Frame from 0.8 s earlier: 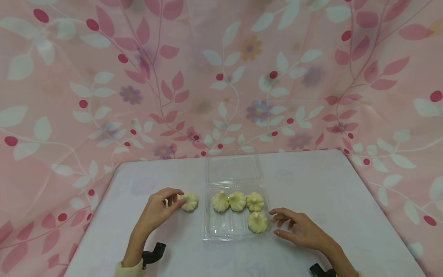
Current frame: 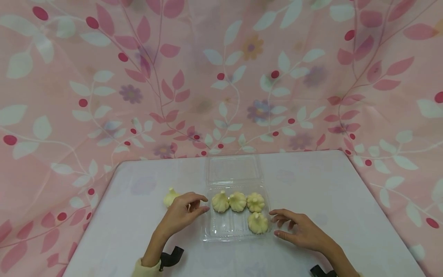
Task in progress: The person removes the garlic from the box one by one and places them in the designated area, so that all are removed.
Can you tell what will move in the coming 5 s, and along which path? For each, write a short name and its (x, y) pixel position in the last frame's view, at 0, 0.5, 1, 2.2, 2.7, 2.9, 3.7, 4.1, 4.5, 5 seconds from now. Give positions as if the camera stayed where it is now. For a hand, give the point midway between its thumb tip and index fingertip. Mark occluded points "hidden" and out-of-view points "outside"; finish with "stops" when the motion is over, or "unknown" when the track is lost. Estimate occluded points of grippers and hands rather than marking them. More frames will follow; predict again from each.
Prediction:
left hand: (206, 208) (215, 210) (226, 211) (242, 217) (247, 219) (248, 218) (254, 219) stops

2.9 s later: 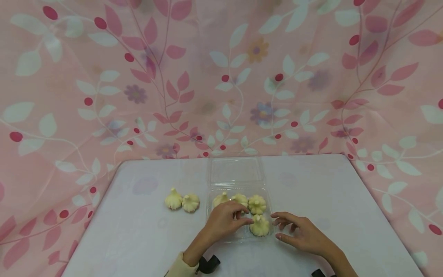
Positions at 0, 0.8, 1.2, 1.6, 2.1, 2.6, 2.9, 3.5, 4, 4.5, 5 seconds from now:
garlic bulb: (260, 225) (260, 225) (260, 225) (260, 225) (261, 226) (260, 226) (259, 225) (255, 223) (248, 219) (238, 212) (228, 208)
left hand: (250, 220) (256, 221) (258, 221) (258, 222) (259, 221) (257, 221) (256, 220) (251, 217) (243, 214) (232, 208) (221, 204)

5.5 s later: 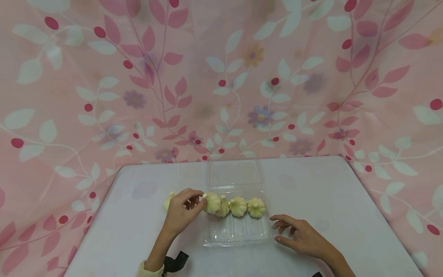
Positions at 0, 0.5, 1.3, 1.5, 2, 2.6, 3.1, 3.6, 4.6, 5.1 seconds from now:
garlic bulb: (213, 203) (200, 197) (187, 191) (182, 190) (172, 188) (162, 189) (156, 192) (155, 197) (156, 204) (157, 206)
left hand: (204, 201) (190, 195) (175, 190) (171, 189) (159, 187) (149, 188) (143, 190) (144, 195) (148, 201) (150, 202)

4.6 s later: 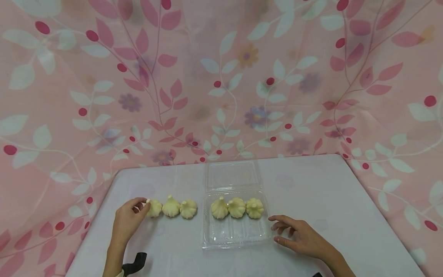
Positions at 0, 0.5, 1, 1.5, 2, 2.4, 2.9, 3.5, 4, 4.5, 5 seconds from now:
left hand: (146, 204) (148, 206) (147, 204) (145, 203) (148, 202) (155, 202) (165, 203) (177, 203) (185, 202) (191, 202) (197, 200)

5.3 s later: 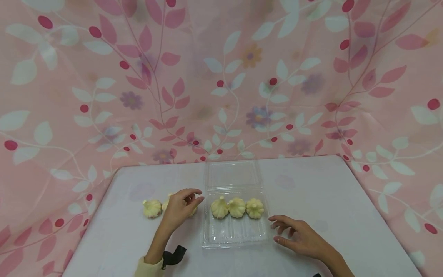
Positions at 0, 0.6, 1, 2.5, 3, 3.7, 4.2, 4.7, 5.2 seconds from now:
left hand: (201, 198) (207, 198) (210, 199) (219, 200) (220, 200) (221, 201) (221, 201) (218, 200) (215, 198)

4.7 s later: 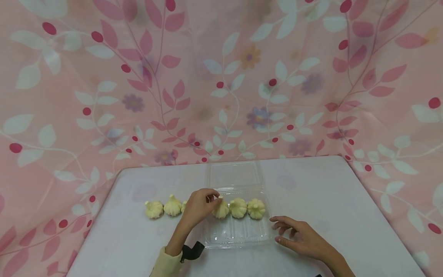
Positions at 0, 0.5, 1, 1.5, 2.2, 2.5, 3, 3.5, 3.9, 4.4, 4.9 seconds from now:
garlic bulb: (221, 209) (219, 205) (218, 204) (215, 204) (209, 205) (206, 205) (201, 207) (195, 210) (193, 215) (191, 221) (187, 225)
left hand: (219, 201) (215, 198) (213, 198) (210, 197) (203, 199) (200, 199) (195, 202) (189, 205) (186, 209) (183, 214) (182, 219)

